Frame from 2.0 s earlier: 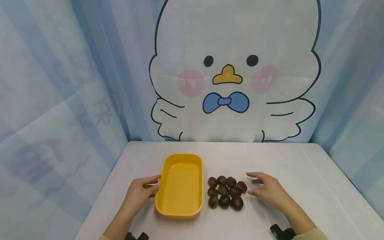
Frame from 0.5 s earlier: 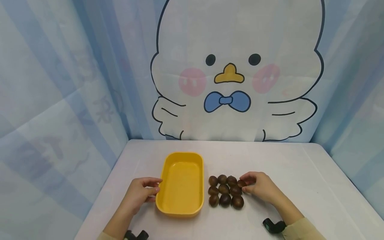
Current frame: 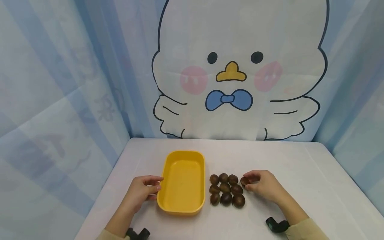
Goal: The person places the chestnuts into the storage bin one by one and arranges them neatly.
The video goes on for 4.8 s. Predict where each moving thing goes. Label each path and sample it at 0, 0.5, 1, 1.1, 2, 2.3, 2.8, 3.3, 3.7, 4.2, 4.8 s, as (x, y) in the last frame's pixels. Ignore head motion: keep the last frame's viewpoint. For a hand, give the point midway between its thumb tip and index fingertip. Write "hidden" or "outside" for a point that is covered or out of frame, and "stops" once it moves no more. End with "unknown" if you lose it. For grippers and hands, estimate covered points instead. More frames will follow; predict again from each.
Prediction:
brown chestnut: (245, 181) (239, 175) (226, 167) (222, 165) (199, 159) (193, 158) (183, 156) (175, 158) (174, 161) (175, 165) (174, 166)
right hand: (244, 181) (238, 174) (225, 167) (221, 165) (199, 159) (193, 158) (183, 156) (175, 158) (175, 161) stops

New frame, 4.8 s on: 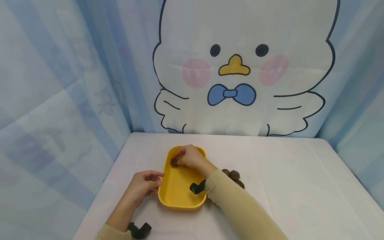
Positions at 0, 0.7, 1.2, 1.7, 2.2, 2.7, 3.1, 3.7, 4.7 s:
right hand: (178, 159) (180, 157) (191, 154) (201, 155) (218, 159) (231, 163) (235, 167) (235, 170) (233, 173)

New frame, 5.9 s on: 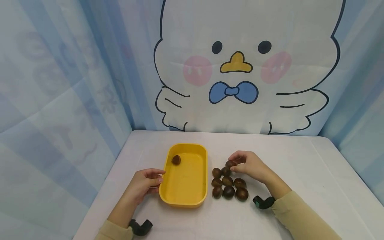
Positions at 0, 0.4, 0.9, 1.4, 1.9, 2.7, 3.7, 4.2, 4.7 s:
brown chestnut: (230, 165) (223, 162) (212, 156) (198, 154) (185, 152) (176, 159) (176, 164) stops
right hand: (230, 164) (222, 161) (211, 155) (197, 153) (185, 151) (176, 159) (177, 164) (177, 161) (179, 157)

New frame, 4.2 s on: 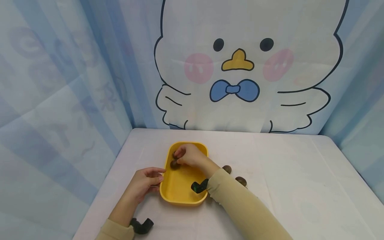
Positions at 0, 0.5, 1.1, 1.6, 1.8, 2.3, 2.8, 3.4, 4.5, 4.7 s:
right hand: (178, 159) (179, 156) (183, 152) (189, 151) (193, 152) (207, 154) (222, 158) (237, 168) (239, 180) (238, 180)

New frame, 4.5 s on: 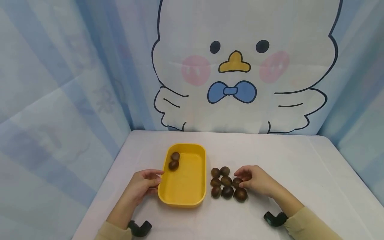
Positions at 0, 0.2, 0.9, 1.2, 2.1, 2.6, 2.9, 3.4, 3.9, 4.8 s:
brown chestnut: (238, 183) (238, 182) (238, 178) (234, 176) (203, 168) (194, 165) (189, 163) (182, 158) (176, 160) (171, 171)
right hand: (237, 180) (236, 181) (237, 177) (232, 174) (203, 167) (194, 164) (188, 162) (181, 158) (175, 159) (171, 171)

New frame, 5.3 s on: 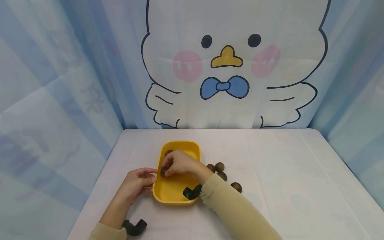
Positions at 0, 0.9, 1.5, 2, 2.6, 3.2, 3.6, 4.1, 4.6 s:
right hand: (166, 171) (168, 169) (172, 162) (178, 159) (194, 161) (213, 166) (224, 169) (232, 181) (236, 189)

